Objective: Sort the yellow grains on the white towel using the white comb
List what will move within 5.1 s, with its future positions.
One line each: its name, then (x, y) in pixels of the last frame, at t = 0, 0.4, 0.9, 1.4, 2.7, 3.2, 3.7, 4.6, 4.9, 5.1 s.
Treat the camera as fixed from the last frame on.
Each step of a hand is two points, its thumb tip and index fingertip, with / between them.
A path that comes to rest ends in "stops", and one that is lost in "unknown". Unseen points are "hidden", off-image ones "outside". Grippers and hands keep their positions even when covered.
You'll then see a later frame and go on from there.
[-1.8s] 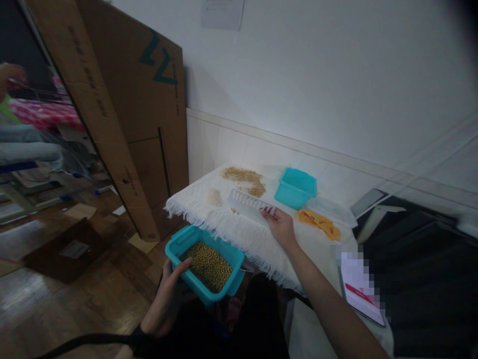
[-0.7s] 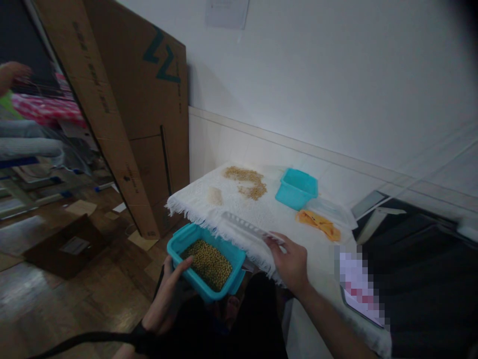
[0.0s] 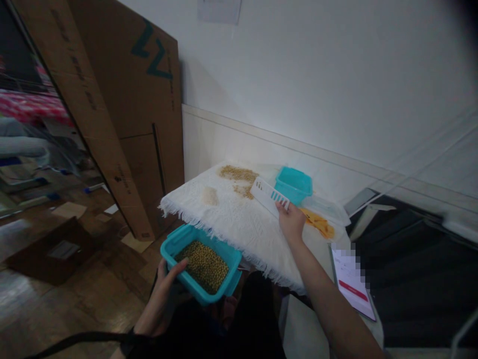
white slotted plastic comb: (270, 196) (266, 199) (261, 200) (246, 194) (227, 192) (231, 198) (230, 192) (230, 200) (221, 196) (214, 192)
right hand: (279, 202)/(278, 206) (275, 204)/(275, 213) (270, 205)/(271, 214) (256, 203)/(256, 208) (235, 203)/(235, 204) (240, 211)/(238, 209) (234, 202)/(233, 208) (242, 198)/(241, 194) (231, 192)/(232, 189) (225, 188)/(225, 185)

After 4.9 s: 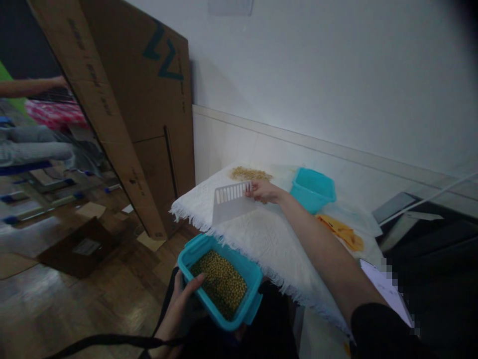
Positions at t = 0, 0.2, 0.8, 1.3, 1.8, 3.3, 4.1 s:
white slotted plastic comb: (233, 200) (225, 196) (238, 184) (234, 194) (249, 192) (269, 192) (271, 191)
right hand: (244, 196)/(244, 193) (237, 192)/(237, 189) (245, 187)/(246, 182) (238, 202)/(234, 196) (256, 201)/(254, 206) (281, 195)/(282, 198) (283, 197)/(283, 198)

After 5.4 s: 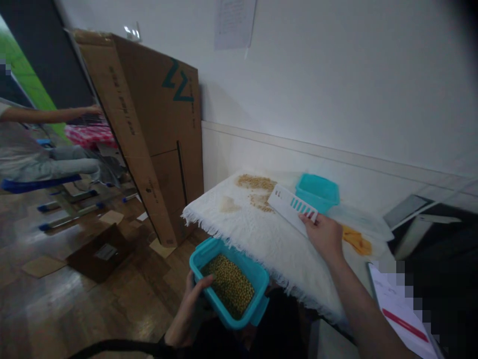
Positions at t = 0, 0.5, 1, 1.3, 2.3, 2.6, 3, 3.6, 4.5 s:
white slotted plastic comb: (291, 208) (279, 210) (273, 201) (274, 206) (272, 208) stops
right hand: (300, 214)/(303, 221) (285, 218)/(285, 227) (285, 204)/(287, 212) (286, 206)/(287, 209) (284, 209)/(285, 211) (284, 209)/(285, 211) (284, 209)/(286, 213) (285, 211)/(288, 218) (284, 213)/(286, 217)

